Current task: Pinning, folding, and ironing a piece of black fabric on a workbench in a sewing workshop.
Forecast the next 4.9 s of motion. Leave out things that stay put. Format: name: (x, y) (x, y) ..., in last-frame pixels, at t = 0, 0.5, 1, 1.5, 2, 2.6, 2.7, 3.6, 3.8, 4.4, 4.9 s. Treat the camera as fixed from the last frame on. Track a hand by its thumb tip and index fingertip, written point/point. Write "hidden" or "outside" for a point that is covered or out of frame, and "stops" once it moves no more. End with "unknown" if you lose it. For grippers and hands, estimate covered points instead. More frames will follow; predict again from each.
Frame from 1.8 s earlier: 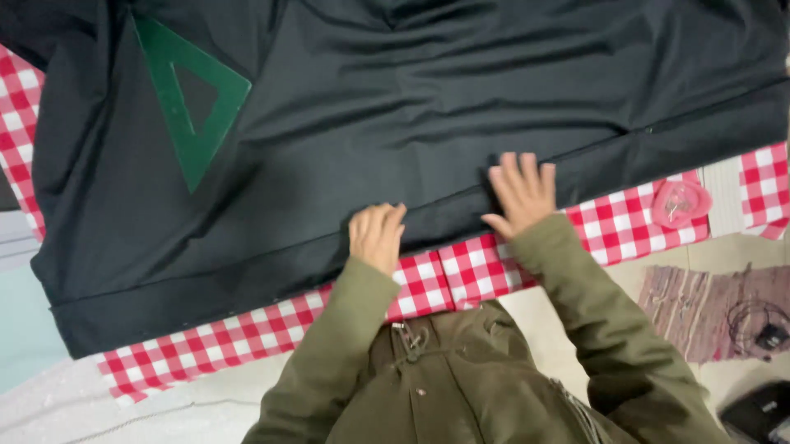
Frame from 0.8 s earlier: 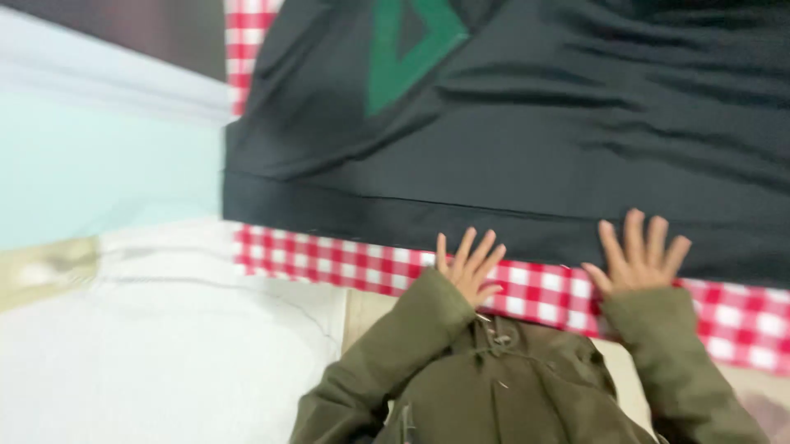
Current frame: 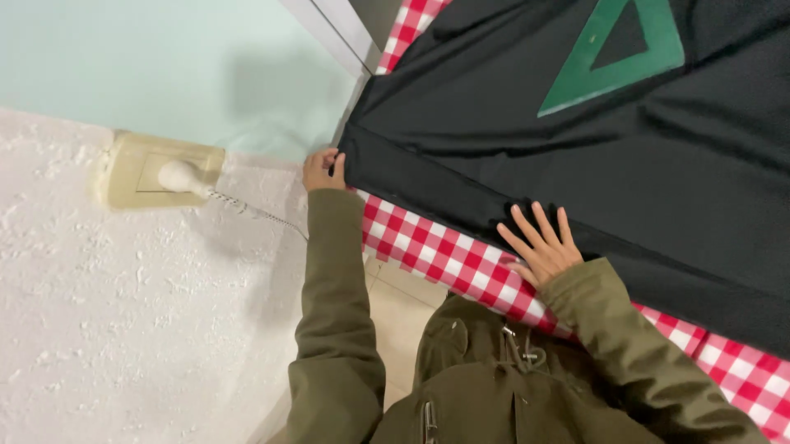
black fabric: (667, 142) (663, 142) (702, 151) (770, 161) (770, 161) (770, 161) (770, 161) (770, 161) (770, 161) outside outside
left hand: (343, 156)/(333, 151) (327, 159)/(324, 155) (363, 171)/(353, 149) (508, 260)/(519, 219) (601, 300)/(621, 260) (617, 308)/(639, 267) (609, 306)/(628, 265) (685, 319)/(712, 284) (776, 404)/outside outside (777, 397)/outside
right hand: (511, 268)/(502, 226) (506, 275)/(497, 233) (514, 278)/(509, 235) (601, 300)/(609, 258) (681, 323)/(703, 280) outside outside outside outside outside outside

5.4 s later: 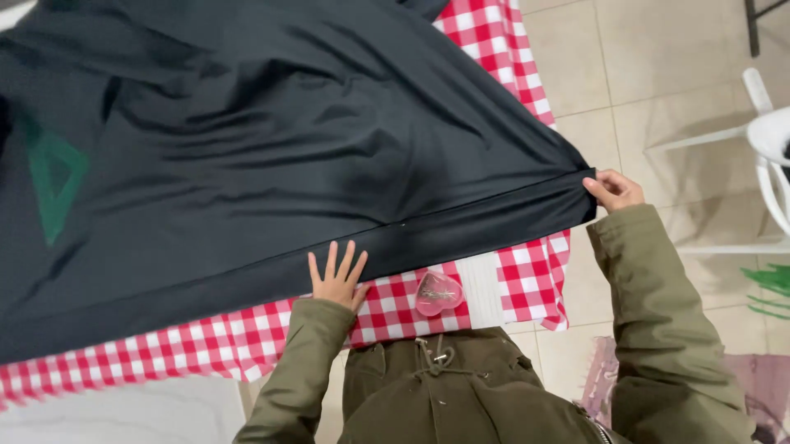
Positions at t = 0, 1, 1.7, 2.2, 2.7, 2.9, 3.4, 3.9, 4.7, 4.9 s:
black fabric: (222, 148) (213, 163) (212, 145) (213, 143) (202, 136) (194, 137) (256, 127) (208, 160) (214, 158) (243, 143)
left hand: (370, 284)/(364, 250) (417, 277)/(410, 238) (421, 276)/(418, 239) (422, 284)/(422, 245) (422, 286)/(424, 248) (421, 286)/(424, 248) (414, 278)/(415, 244) (403, 279)/(399, 245) stops
right hand: (588, 181)/(589, 180) (415, 217)/(419, 212) (577, 134)/(575, 126) (554, 85)/(552, 81) (616, 69)/(615, 67) (625, 114)/(622, 111) (582, 200)/(578, 201) (603, 189)/(601, 184) (590, 179)/(589, 174) (597, 183)/(597, 178)

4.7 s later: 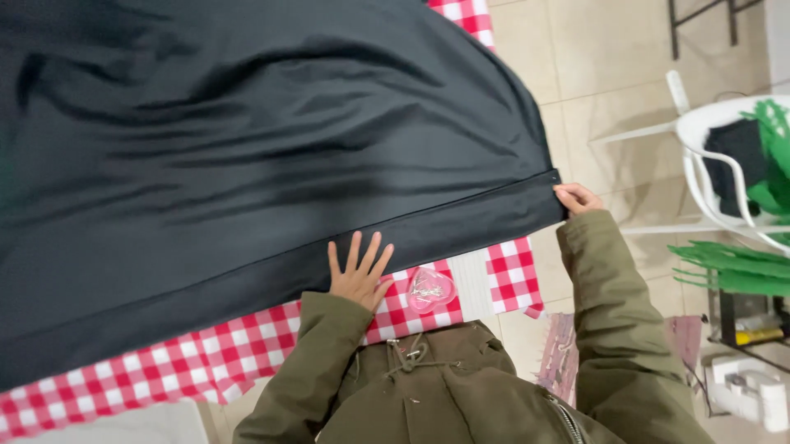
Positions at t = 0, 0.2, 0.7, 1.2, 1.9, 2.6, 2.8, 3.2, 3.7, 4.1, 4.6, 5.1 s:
black fabric: (204, 148) (241, 134) (126, 166) stops
left hand: (394, 282)/(392, 247) (395, 283)/(396, 248) (394, 285)/(392, 249) (406, 289)/(406, 253) (358, 281)/(351, 249) (363, 291)/(356, 255) (362, 291)/(355, 255) (363, 288)/(352, 253) (348, 280)/(332, 248) (262, 281)/(233, 257) (106, 331)/(61, 313) outside
right hand: (558, 191)/(556, 187) (565, 195)/(564, 191) (575, 183)/(573, 180) (446, 251)/(445, 251) (461, 250)/(459, 247) (435, 240)/(431, 236) (435, 240)/(433, 236) (447, 225)/(445, 222) (433, 267)/(420, 260) (406, 269)/(384, 251) (240, 312)/(194, 285) (135, 300)/(91, 269)

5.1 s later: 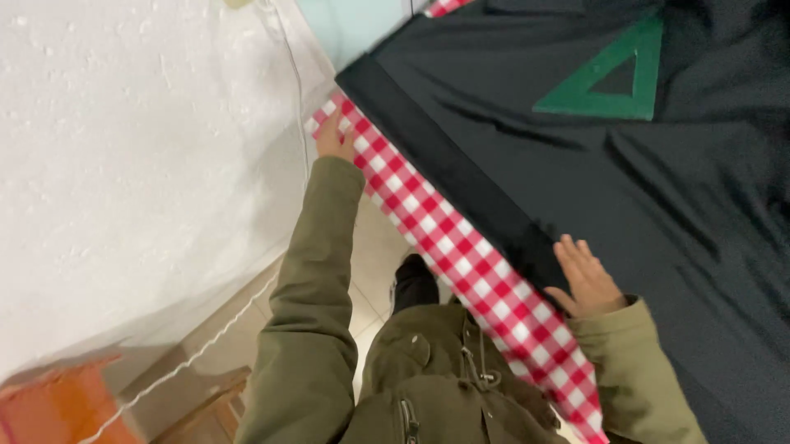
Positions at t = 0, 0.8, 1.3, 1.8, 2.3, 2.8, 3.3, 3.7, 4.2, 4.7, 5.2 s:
black fabric: (667, 185) (615, 198) (611, 208) (608, 214) (601, 215) (650, 290) (650, 290) (650, 290) (650, 290) (650, 290) (656, 308)
left hand: (351, 127)/(339, 108) (353, 75)/(346, 76) (354, 76)/(349, 81) (357, 78)/(351, 79) (359, 77)/(352, 76) (410, 109)/(416, 78) (420, 131)/(429, 95) (448, 194)/(465, 157) (483, 268)/(512, 242) (496, 346)/(533, 323) (509, 364)/(541, 344)
right hand: (549, 286)/(560, 244) (408, 201)/(427, 153) (411, 206)/(425, 157) (404, 199)/(424, 148) (383, 170)/(406, 128) (389, 176)/(407, 134) (476, 217)/(501, 182) (470, 238)/(498, 202) (564, 320)/(605, 307) (597, 359)/(619, 343) (599, 362)/(607, 359)

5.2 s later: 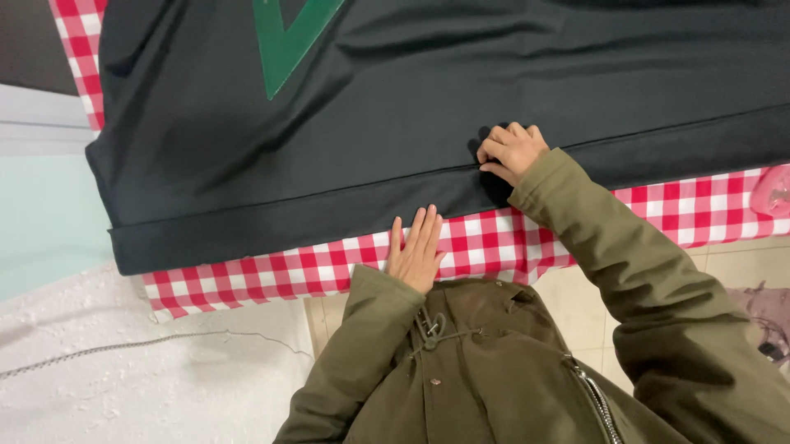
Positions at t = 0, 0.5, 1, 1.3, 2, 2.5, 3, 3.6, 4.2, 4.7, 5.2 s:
black fabric: (481, 68) (443, 74) stops
green triangular ruler: (291, 17) (291, 17) (291, 17) (291, 17) (291, 17) (240, 12) outside (447, 243) (448, 210) stops
left hand: (446, 254)/(437, 216) (438, 259)/(429, 220) (456, 256)/(448, 216) (473, 255)/(465, 208) (314, 91)/(305, 55) (265, 61)/(242, 24) (364, 54)/(343, 44) (447, 221)/(455, 192) (458, 257)/(477, 225) (460, 248)/(475, 226) (456, 250)/(471, 229)
right hand: (484, 168)/(484, 160) (498, 217)/(490, 184) (481, 243)/(481, 196) (494, 226)/(506, 179) (484, 239)/(495, 191) (501, 268)/(527, 234) (493, 266)/(517, 229) (478, 292)/(469, 286) (482, 263)/(470, 261) (499, 264)/(494, 278) (495, 266)/(504, 288)

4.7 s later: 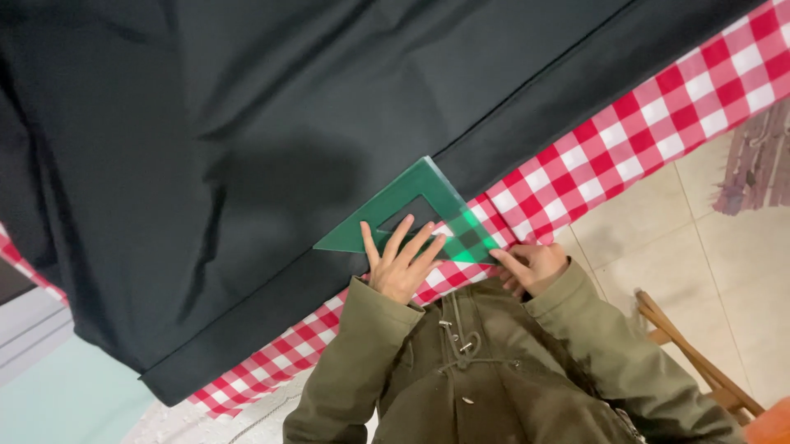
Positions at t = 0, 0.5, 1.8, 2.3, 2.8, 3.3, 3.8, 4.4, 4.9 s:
green triangular ruler: (412, 222) (422, 218) (415, 227) (417, 229) (404, 228) (403, 231) (367, 261) (278, 312) (276, 315)
left hand: (440, 262)/(444, 238) (439, 262)/(443, 239) (439, 265)/(440, 240) (439, 266)/(441, 241) (466, 324)/(489, 310) (378, 301)/(336, 275) (330, 331)/(274, 313) (331, 324)/(297, 299) (329, 322)/(298, 298)
right hand: (494, 253)/(497, 264) (492, 253)/(512, 268) (488, 256)/(501, 270) (488, 255)/(503, 272) (491, 256)/(501, 267) (493, 249)/(504, 265) (476, 291)/(467, 296) (419, 312)/(414, 318) (416, 316)/(410, 321)

